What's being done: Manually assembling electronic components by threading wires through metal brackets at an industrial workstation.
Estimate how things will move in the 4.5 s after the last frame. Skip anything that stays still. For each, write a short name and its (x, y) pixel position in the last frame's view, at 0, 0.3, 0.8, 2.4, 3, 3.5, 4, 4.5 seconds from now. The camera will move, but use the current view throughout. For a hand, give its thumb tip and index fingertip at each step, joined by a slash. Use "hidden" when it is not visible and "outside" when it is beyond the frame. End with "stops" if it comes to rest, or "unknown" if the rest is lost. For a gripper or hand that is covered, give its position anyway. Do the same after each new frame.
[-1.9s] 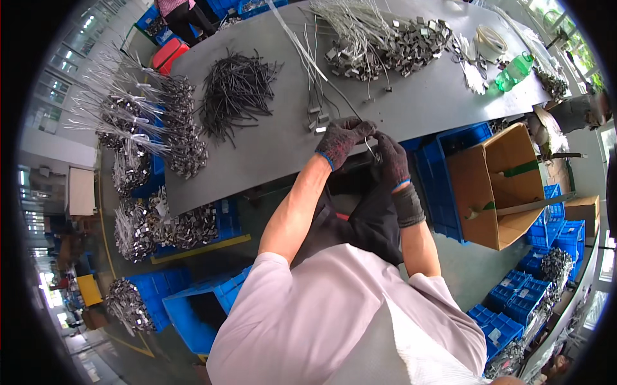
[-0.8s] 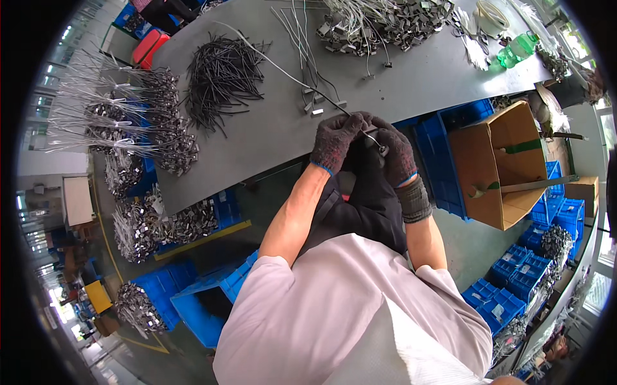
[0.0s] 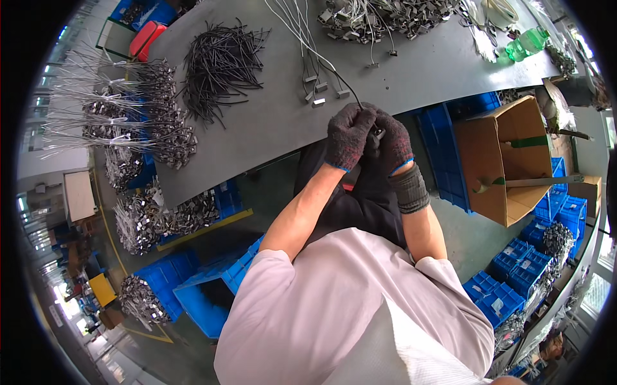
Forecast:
white wire with metal bracket: (335, 71) (326, 59) (320, 58) hidden hidden hidden hidden hidden
black sleeve tube: (353, 93) (337, 76) (335, 76) hidden hidden hidden hidden hidden
white wire with metal bracket: hidden hidden (383, 25) (381, 114) (382, 66) (322, 62) (322, 50) hidden
black sleeve tube: hidden hidden hidden (318, 44) (400, 97) (337, 83) (337, 77) hidden
white wire with metal bracket: hidden hidden hidden hidden hidden hidden (376, 24) (398, 38)
left hand: (370, 111)/(371, 112) (351, 93)/(352, 97) (264, 84)/(256, 91) (318, 51)/(323, 53) (410, 121)/(408, 129) (349, 96)/(348, 105) (265, 83)/(261, 89) (263, 96)/(258, 98)
right hand: (364, 136)/(367, 115) (369, 104)/(370, 90) (365, 64)/(374, 65) (421, 192)/(419, 190) (415, 138)/(415, 129) (374, 89)/(370, 87) (382, 54)/(393, 59) (391, 97)/(389, 91)

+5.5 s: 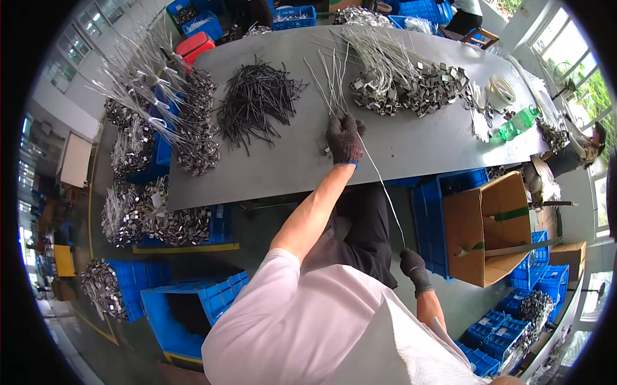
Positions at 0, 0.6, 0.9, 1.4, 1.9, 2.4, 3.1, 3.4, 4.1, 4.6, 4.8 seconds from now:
white wire with metal bracket: (383, 185) (388, 127) (357, 109) hidden hidden hidden hidden hidden hidden hidden hidden
black sleeve tube: (343, 114) (388, 153) (361, 133) hidden hidden hidden hidden hidden hidden hidden hidden
white wire with metal bracket: hidden hidden hidden (383, 85) (404, 113) (405, 200) (381, 183) (384, 151) (342, 101) hidden hidden
black sleeve tube: hidden hidden hidden hidden (263, 128) (300, 133) (345, 112) (377, 132) (348, 123) hidden hidden
white wire with metal bracket: hidden hidden hidden hidden hidden hidden hidden hidden hidden (386, 83) (404, 107)
left hand: (347, 115)/(348, 117) (389, 175)/(386, 178) (365, 154)/(361, 160) (282, 133)/(276, 138) (278, 141)/(271, 142) (310, 142)/(311, 144) (357, 125)/(356, 128) (384, 144)/(381, 150) (347, 138)/(344, 145) (281, 143)/(274, 147) (278, 148)/(272, 152)
right hand: (404, 259)/(403, 258) (395, 167)/(388, 170) (375, 147)/(369, 150) (384, 123)/(390, 119) (401, 153)/(402, 153) (407, 281)/(405, 279) (405, 257)/(404, 256) (398, 219)/(397, 219) (385, 127)/(389, 124) (389, 116)/(396, 116) (407, 135)/(414, 137)

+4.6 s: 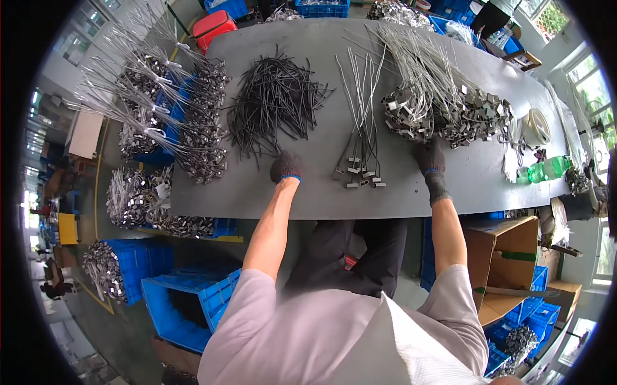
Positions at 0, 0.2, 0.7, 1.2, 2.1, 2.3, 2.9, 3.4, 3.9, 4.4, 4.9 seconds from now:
white wire with metal bracket: (424, 104) (439, 133) (429, 185) (417, 201) (401, 183) (411, 167) (363, 119) hidden hidden hidden hidden
black sleeve tube: hidden (273, 149) (278, 155) (310, 157) (399, 163) (411, 202) (357, 142) hidden hidden hidden hidden
white wire with metal bracket: hidden hidden hidden hidden hidden hidden hidden (427, 138) (429, 225) (398, 211) (398, 181)
black sleeve tube: hidden hidden hidden hidden hidden hidden hidden (264, 152) (300, 146) (364, 138) (396, 161)
left hand: (296, 157)/(288, 159) (293, 162)/(285, 164) (288, 176)/(286, 179) (370, 180)/(370, 180) (406, 187)/(401, 192) (416, 225)/(410, 224) (351, 155)/(347, 156) (275, 165)/(266, 164) (315, 174)/(318, 179) (385, 149)/(385, 150) (402, 190)/(401, 189)
right hand: (420, 143)/(428, 143) (436, 166)/(443, 168) (417, 265)/(418, 261) (407, 280)/(406, 276) (406, 257)/(406, 253) (410, 227)/(413, 219) (424, 148)/(439, 141) (419, 173)/(416, 176) (407, 300)/(407, 299) (408, 276)/(407, 274) (409, 254)/(409, 250)

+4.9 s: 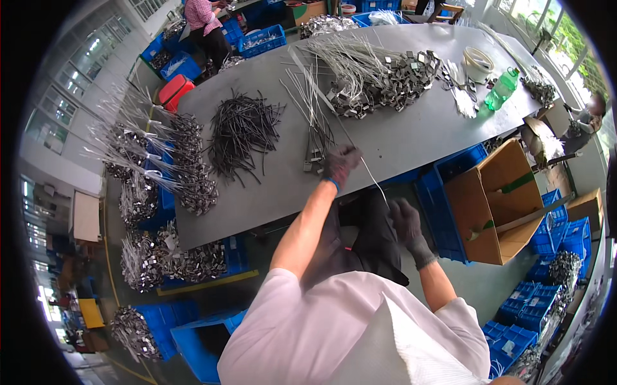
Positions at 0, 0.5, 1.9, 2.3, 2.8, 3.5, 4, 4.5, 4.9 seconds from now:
white wire with metal bracket: (355, 148) (320, 109) hidden hidden hidden hidden hidden hidden hidden
black sleeve tube: (345, 132) (332, 135) hidden hidden hidden hidden hidden hidden hidden
white wire with metal bracket: hidden hidden (397, 146) (388, 170) (376, 187) (317, 111) hidden hidden hidden
black sleeve tube: hidden hidden (255, 157) (271, 145) (302, 123) (327, 131) hidden hidden hidden
white wire with metal bracket: hidden hidden hidden hidden hidden hidden (355, 90) (375, 124) (413, 200)
black sleeve tube: hidden hidden hidden hidden hidden hidden (245, 168) (265, 174) (307, 146)
left hand: (359, 152)/(360, 153) (342, 156)/(344, 159) (272, 162)/(272, 169) (328, 155)/(329, 155) (329, 136)/(333, 142) (333, 151)/(332, 155) (259, 176)/(252, 179) (278, 178)/(281, 182) (312, 156)/(314, 157)
right hand: (393, 208)/(394, 206) (357, 140)/(361, 133) (417, 208)/(418, 202) (415, 248)/(412, 246) (414, 245)/(413, 242) (353, 133)/(360, 132) (365, 119)/(370, 115) (383, 163)/(378, 167) (431, 263)/(431, 262)

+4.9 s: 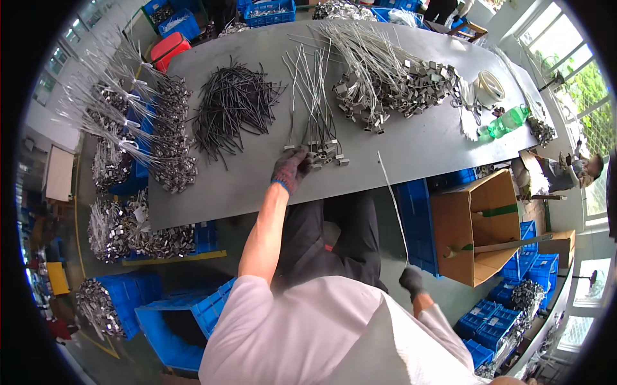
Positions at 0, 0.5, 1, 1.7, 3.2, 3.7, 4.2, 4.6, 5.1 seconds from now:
white wire with metal bracket: (396, 207) (373, 190) (356, 132) hidden hidden hidden hidden hidden hidden
black sleeve tube: (303, 138) (314, 117) (368, 155) hidden hidden hidden hidden hidden hidden
white wire with metal bracket: hidden hidden hidden (370, 93) (364, 174) (355, 127) (335, 108) stops
black sleeve tube: hidden hidden hidden hidden (338, 131) (363, 152) (346, 135) stops
black sleeve tube: hidden hidden hidden hidden hidden hidden hidden (225, 145) (249, 159)
left hand: (306, 150)/(308, 151) (341, 132)/(342, 134) (378, 179)/(376, 178) (246, 150)/(237, 152) (353, 141)/(354, 145) (372, 177)/(370, 179) (289, 142)/(284, 144) (235, 149)/(231, 153) (257, 173)/(260, 176)
right hand: (405, 272)/(405, 271) (390, 252)/(390, 253) (387, 212)/(386, 206) (374, 132)/(384, 120) (388, 253)/(387, 251) (379, 203)/(382, 194) (362, 130)/(371, 124) (372, 135)/(381, 137) (373, 143)/(383, 141)

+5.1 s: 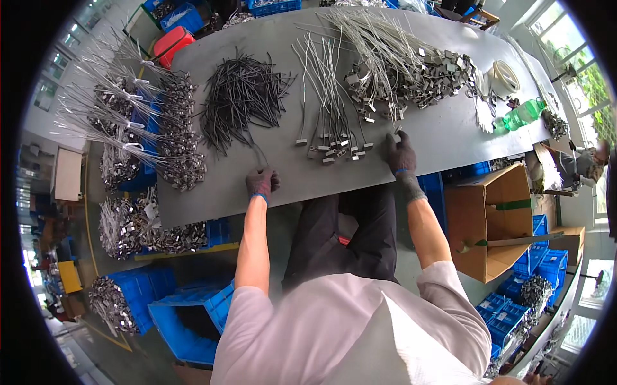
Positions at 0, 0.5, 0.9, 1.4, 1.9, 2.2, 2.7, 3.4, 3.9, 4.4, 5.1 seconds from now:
white wire with metal bracket: (393, 96) (416, 137) (418, 189) (387, 198) (354, 123) (339, 117) (330, 108) hidden hidden hidden hidden
black sleeve tube: (260, 154) (278, 147) (363, 137) (331, 110) (371, 155) (351, 144) hidden hidden hidden hidden hidden
white wire with metal bracket: hidden hidden hidden hidden hidden hidden hidden hidden (393, 127) (393, 168) (388, 124)
black sleeve tube: hidden hidden hidden hidden hidden hidden hidden hidden (236, 135) (280, 140) (365, 171)
left hand: (270, 167)/(272, 170) (286, 162)/(288, 164) (374, 154)/(374, 155) (355, 131)/(357, 133) (379, 181)/(378, 181) (363, 165)/(365, 165) (338, 153)/(332, 158) (256, 136)/(248, 137) (246, 148)/(243, 150) (294, 159)/(295, 160) (375, 190)/(373, 191)
right hand: (390, 136)/(400, 134) (403, 202)/(404, 197) (408, 271)/(406, 267) (405, 261)/(403, 258) (388, 183)/(390, 175) (364, 186)/(363, 174) (376, 146)/(378, 143) (387, 132)/(394, 123) (389, 169)/(388, 166) (408, 237)/(407, 236) (386, 160)/(389, 161)

